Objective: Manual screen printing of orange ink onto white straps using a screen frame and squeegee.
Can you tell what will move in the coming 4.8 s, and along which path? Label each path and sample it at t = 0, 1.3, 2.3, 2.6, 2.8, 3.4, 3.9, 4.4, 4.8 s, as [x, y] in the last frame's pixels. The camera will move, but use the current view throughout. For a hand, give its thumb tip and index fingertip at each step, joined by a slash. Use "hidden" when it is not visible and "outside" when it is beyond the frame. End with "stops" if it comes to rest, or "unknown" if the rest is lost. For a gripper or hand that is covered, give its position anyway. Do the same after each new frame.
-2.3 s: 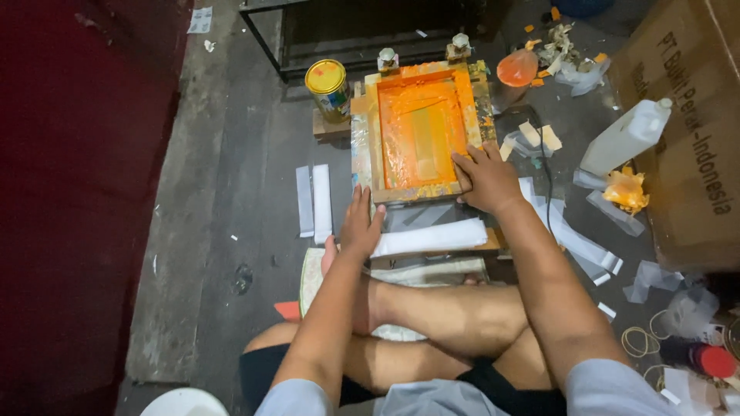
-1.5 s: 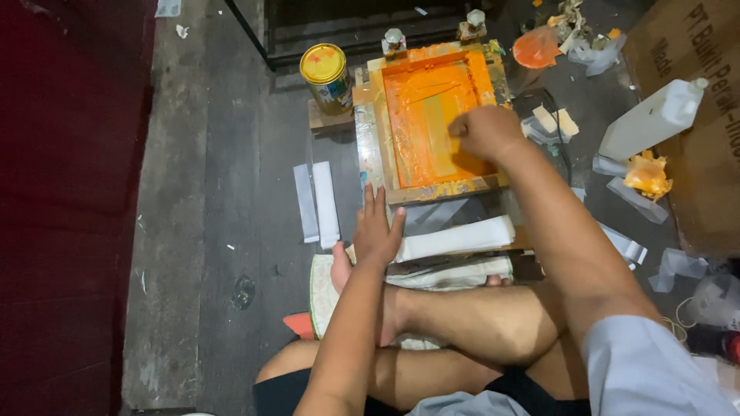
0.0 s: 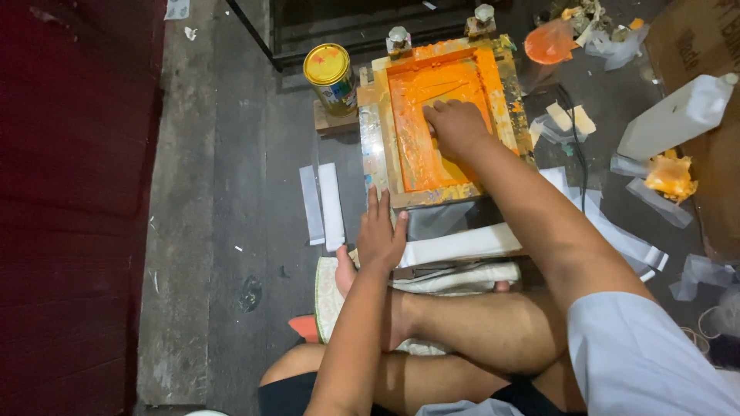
wooden squeegee: [439, 121] [435, 125] [442, 120] [439, 135] [444, 161] [436, 114] [438, 143] [446, 155] [433, 111]
right hand: [440, 136]/[429, 115] [433, 137]/[420, 115] [438, 127]/[434, 117] [439, 151]/[428, 116] [449, 178]/[439, 156] [440, 125]/[435, 123] [441, 160]/[431, 138] [452, 171]/[442, 157] [436, 130]/[425, 107]

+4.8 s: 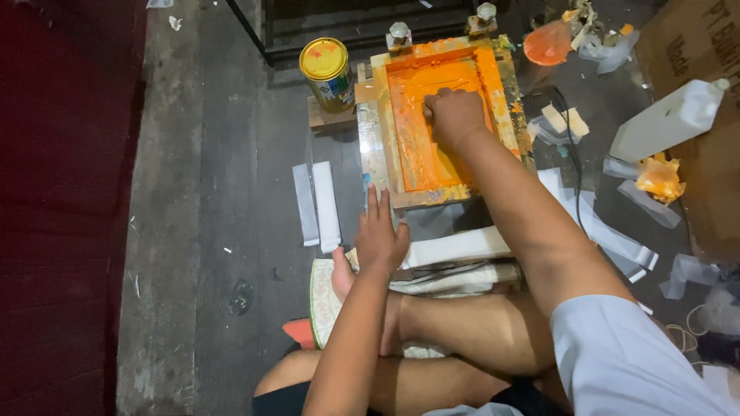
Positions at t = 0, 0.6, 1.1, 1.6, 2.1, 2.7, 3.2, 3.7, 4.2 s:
wooden squeegee: [437, 112] [451, 181] [431, 111] [451, 177] [498, 171] [491, 174] [499, 157] [508, 128] [509, 128]
wooden screen frame with orange ink: [442, 122] [442, 122] [442, 122] [442, 122] [442, 122] [442, 122] [453, 111] [454, 101] [452, 100]
translucent white strap: hidden hidden hidden hidden hidden hidden [459, 195] [459, 195] [443, 183]
left hand: [402, 224]/[385, 191] [403, 223]/[385, 190] [401, 222]/[384, 190] [402, 220]/[385, 188] [405, 221]/[388, 190] [398, 221]/[386, 190] [405, 210]/[387, 190] [464, 206]/[443, 179] [438, 205]/[433, 205]
right hand: [440, 131]/[429, 108] [459, 195]/[444, 182] [432, 123]/[423, 102] [459, 196]/[452, 183] [512, 187]/[488, 156] [495, 200]/[481, 159] [502, 187]/[497, 159] [504, 164]/[512, 139] [506, 163]/[515, 138]

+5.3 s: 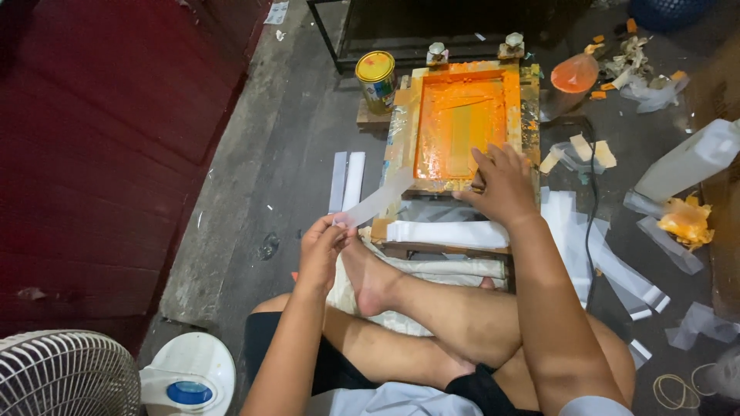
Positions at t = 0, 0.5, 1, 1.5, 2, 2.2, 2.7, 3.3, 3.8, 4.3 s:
translucent white strap: [377, 200] [395, 222] [351, 214] [348, 197] [351, 186] [350, 184] [354, 185] hidden hidden hidden
left hand: [342, 226]/[346, 216] [352, 243]/[355, 234] [324, 237]/[328, 232] [341, 230]/[345, 222] [350, 225]/[350, 220] [349, 223]/[350, 217] [348, 217]/[348, 214] [340, 215]/[335, 214] [367, 224]/[367, 221] [409, 245]/[410, 214]
right hand: [459, 194]/[475, 151] [437, 211]/[435, 199] [385, 194]/[380, 187] [351, 168]/[346, 156] [357, 151]/[352, 148] [355, 149]/[351, 148] [361, 158]/[358, 151] [354, 201]/[352, 184] [491, 231]/[494, 203] [478, 248]/[473, 215]

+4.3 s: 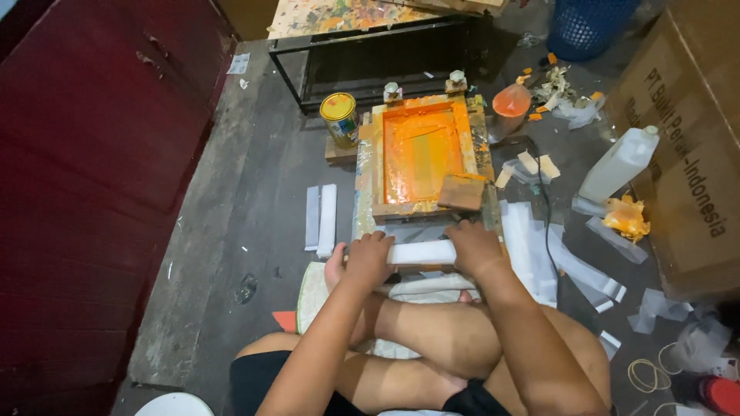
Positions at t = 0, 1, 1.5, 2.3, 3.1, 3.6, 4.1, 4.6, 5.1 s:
translucent white strap: hidden hidden hidden hidden [419, 229] [428, 226] [451, 215] [446, 216] [429, 216]
left hand: [393, 269]/[391, 239] [387, 268]/[385, 247] [386, 269]/[384, 251] [391, 259]/[386, 237] [386, 244]/[380, 225] [383, 237]/[379, 221] [404, 240]/[394, 226] [391, 236]/[383, 221] [378, 238]/[373, 235]
right hand: [458, 265]/[449, 234] [457, 262]/[447, 239] [457, 261]/[452, 240] [455, 255]/[449, 235] [452, 223]/[460, 206] [459, 220]/[465, 200] [427, 227]/[428, 224] [463, 206]/[462, 201] [472, 202]/[472, 194]

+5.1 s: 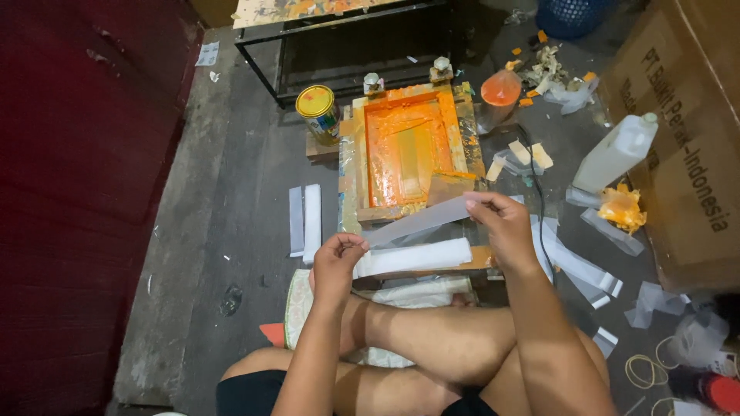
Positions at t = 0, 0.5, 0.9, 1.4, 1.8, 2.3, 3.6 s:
translucent white strap: [421, 221] [415, 225] [424, 216] [453, 210] [469, 212] [446, 216] [402, 228]
left hand: [367, 246]/[362, 242] [354, 256]/[359, 248] [367, 245]/[367, 233] [398, 237]/[389, 232] [412, 242]/[400, 237] [393, 248]/[384, 242] [353, 257]/[344, 238]
right hand: [466, 204]/[465, 195] [469, 212]/[464, 200] [487, 204]/[476, 185] [458, 208]/[457, 186] [418, 243]/[426, 254] [430, 224]/[432, 237] [452, 209]/[446, 209]

